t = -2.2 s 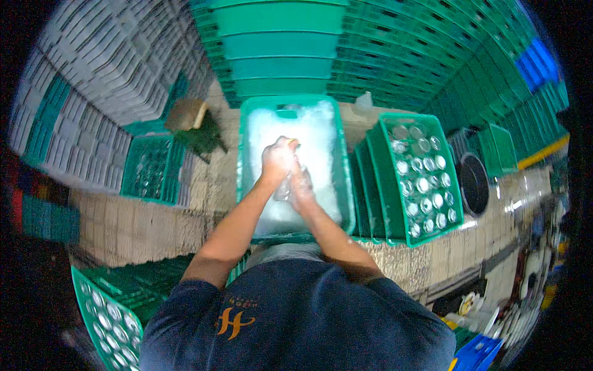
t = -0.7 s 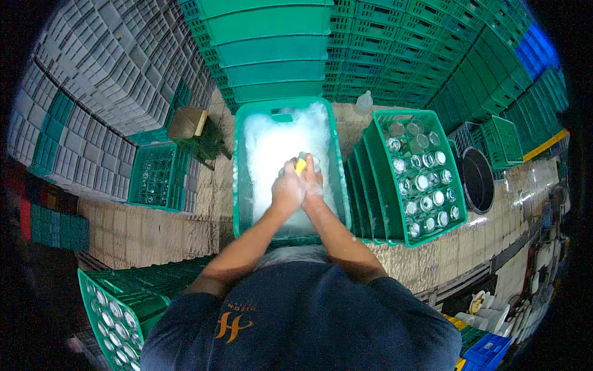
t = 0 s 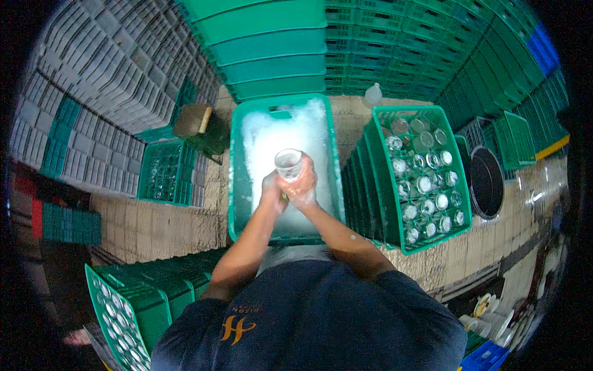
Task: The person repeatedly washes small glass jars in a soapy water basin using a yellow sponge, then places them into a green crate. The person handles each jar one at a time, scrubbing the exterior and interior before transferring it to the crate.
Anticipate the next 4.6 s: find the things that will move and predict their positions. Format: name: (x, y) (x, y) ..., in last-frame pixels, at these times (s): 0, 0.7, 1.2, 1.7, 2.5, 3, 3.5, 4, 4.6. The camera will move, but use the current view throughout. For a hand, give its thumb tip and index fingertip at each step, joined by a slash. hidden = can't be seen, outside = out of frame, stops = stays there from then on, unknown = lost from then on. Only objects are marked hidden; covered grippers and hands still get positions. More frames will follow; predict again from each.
yellow and green sponge: (284, 196) hidden hidden (298, 166) (301, 150) (275, 158) (267, 145) (273, 186) (264, 206)
small clear glass jar: (289, 167) (316, 178) (286, 175) (296, 168) (293, 162) (278, 175) (267, 178) (332, 145) (409, 142)
left hand: (278, 166)/(286, 166) (295, 199)/(297, 191) (288, 164)/(283, 166) (294, 173)/(295, 163) (303, 189)/(304, 169) (278, 145)/(272, 148) (253, 132)/(262, 139) (267, 174)/(272, 176) (256, 195)/(259, 199)
right hand: (280, 171)/(298, 155) (304, 189)/(321, 169) (276, 184)/(285, 164) (302, 150)/(301, 147) (300, 135)/(296, 137) (275, 193)/(281, 178) (264, 181)/(262, 177) (320, 147)/(335, 137) (410, 149)/(414, 140)

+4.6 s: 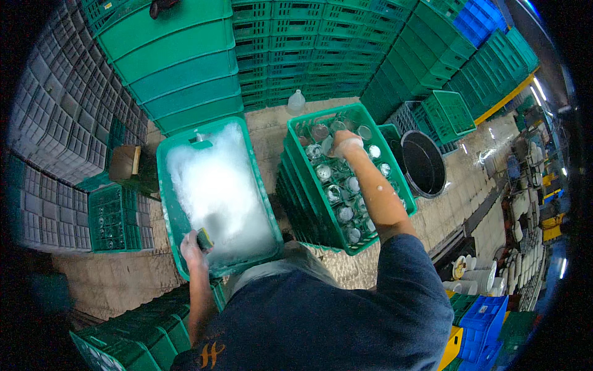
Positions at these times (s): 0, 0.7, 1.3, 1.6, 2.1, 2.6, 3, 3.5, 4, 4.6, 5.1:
yellow and green sponge: (204, 239) (204, 242) (211, 233) (208, 211) (200, 180) (207, 191) (212, 200) (212, 192) (216, 188) (223, 188) (221, 177)
small clear glass jar: (347, 140) (347, 139) (369, 137) (351, 159) (244, 193) (203, 219) (213, 200) (215, 200) (218, 198) (223, 198) (222, 192)
left hand: (194, 230)/(198, 234) (193, 232)/(199, 236) (201, 224)/(205, 227) (212, 212)/(208, 213) (194, 189)/(196, 177) (200, 214)/(196, 214) (215, 212)/(213, 198) (232, 228)/(218, 195) (234, 224)/(226, 200) (238, 223)/(234, 206) (235, 215)/(231, 194)
right hand: (334, 152)/(338, 142) (343, 146)/(345, 142) (383, 135)/(375, 131) (374, 144)/(358, 142) (230, 202)/(242, 176) (197, 230)/(194, 208) (212, 181)/(213, 177) (209, 175)/(211, 172) (214, 175)/(212, 175) (214, 176)/(216, 178) (214, 167)/(212, 168)

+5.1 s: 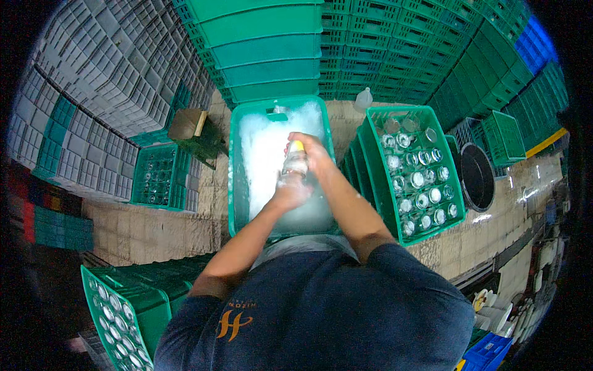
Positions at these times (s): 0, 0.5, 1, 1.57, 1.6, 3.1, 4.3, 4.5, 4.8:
yellow and green sponge: (296, 147) (277, 160) hidden hidden hidden (282, 149) (276, 200) (280, 187) (291, 154)
small clear glass jar: (296, 161) (284, 165) (280, 186) (271, 188) (274, 188) (282, 163) (309, 177) (317, 176) (300, 176)
left hand: (303, 186)/(303, 166) (282, 147)/(272, 149) (291, 166)/(284, 168) (282, 158)/(278, 158) (285, 162)/(279, 161) (284, 158)/(284, 143) (286, 210)/(282, 203) (301, 196)/(301, 192) (288, 158)/(285, 156)
right hand: (291, 137)/(288, 138) (285, 155)/(285, 159) (271, 190)/(275, 184) (266, 186)/(262, 182) (266, 186)/(263, 183) (289, 142)/(270, 145) (312, 155)/(307, 159) (305, 172)/(316, 161) (286, 177)/(300, 158)

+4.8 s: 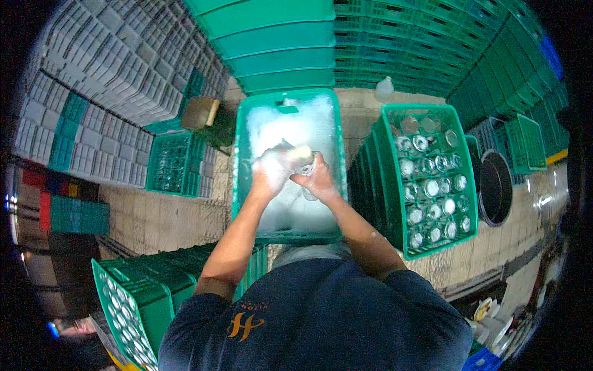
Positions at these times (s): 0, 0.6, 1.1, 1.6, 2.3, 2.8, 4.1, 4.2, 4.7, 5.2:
yellow and green sponge: (296, 154) (287, 183) (302, 168) (315, 155) (300, 153) (305, 144) (276, 143) (270, 153) (280, 200) (275, 215)
small clear glass jar: (307, 176) (301, 192) (286, 189) (309, 159) (297, 162) (301, 158) (276, 177) (285, 176) (387, 146) (438, 142)
left hand: (293, 159)/(290, 156) (283, 185)/(281, 181) (290, 190)/(288, 188) (320, 190)/(320, 175) (299, 183)/(304, 171) (310, 182)/(310, 163) (264, 135)/(270, 136) (264, 145)/(271, 144) (274, 187)/(276, 191) (266, 206)/(269, 212)
right hand: (292, 177)/(307, 157) (284, 198)/(288, 178) (283, 209)/(273, 187) (319, 134)/(316, 134) (299, 136)/(297, 136) (303, 130)/(301, 132) (274, 181)/(280, 160) (274, 183)/(289, 158) (380, 143)/(391, 135) (435, 152)/(443, 139)

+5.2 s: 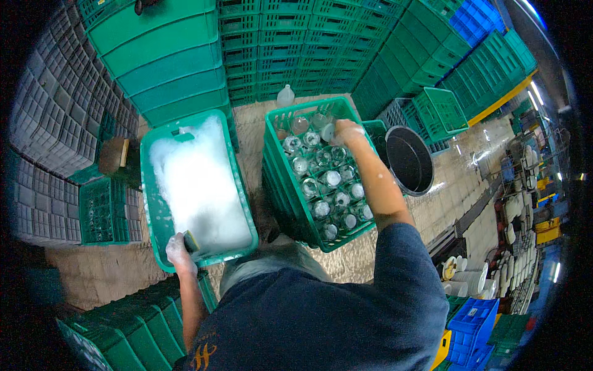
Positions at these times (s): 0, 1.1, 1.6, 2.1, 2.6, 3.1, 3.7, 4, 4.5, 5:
yellow and green sponge: (190, 241) (196, 241) (195, 241) (195, 240) (188, 202) (179, 179) (189, 181) (193, 182) (189, 176) (187, 179)
small clear glass jar: hidden (345, 127) (350, 120) (336, 122) (302, 145) (217, 172) (180, 207) (182, 187) (181, 191) (183, 195)
left hand: (179, 234)/(184, 239) (188, 237)/(189, 242) (188, 235)/(189, 241) (187, 231)/(190, 238) (192, 207)/(187, 201) (187, 187)/(185, 175) (180, 205)/(182, 200) (191, 199)/(188, 187) (196, 217)/(194, 186) (199, 213)/(193, 187)
right hand: (332, 144)/(339, 130) (341, 133)/(342, 131) (348, 124)/(347, 123) (352, 118)/(346, 126) (322, 130)/(310, 131) (214, 188)/(226, 152) (187, 219)/(169, 186) (187, 166)/(188, 163) (183, 165)/(183, 162) (187, 167)/(188, 167)

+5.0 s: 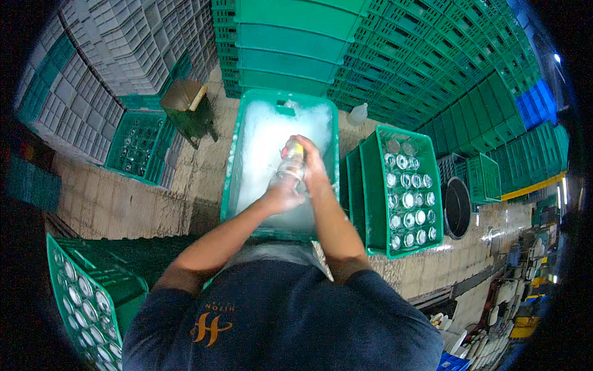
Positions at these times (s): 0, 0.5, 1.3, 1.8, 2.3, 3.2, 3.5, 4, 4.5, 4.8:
yellow and green sponge: (296, 149) (304, 150) (312, 156) (316, 153) (283, 150) (308, 152) (299, 148) (308, 159) (286, 141) (293, 149)
small clear glass jar: (292, 163) (298, 166) (307, 169) (307, 169) (300, 184) (305, 163) (296, 159) (298, 171) (287, 171) (298, 167)
left hand: (294, 186)/(298, 160) (308, 190)/(306, 159) (308, 190)/(317, 165) (313, 188)/(315, 164) (280, 136)/(275, 145) (300, 148)/(295, 131) (289, 149)/(293, 134) (300, 145)/(292, 139) (289, 138)/(284, 133) (299, 161)/(297, 152)
right hand: (295, 139)/(292, 139) (302, 138)/(298, 138) (310, 142)/(310, 142) (315, 140)/(311, 141) (294, 188)/(297, 168) (314, 140)/(294, 140) (307, 136)/(281, 136) (306, 147)/(286, 142) (301, 144)/(281, 150) (312, 146)/(289, 146)

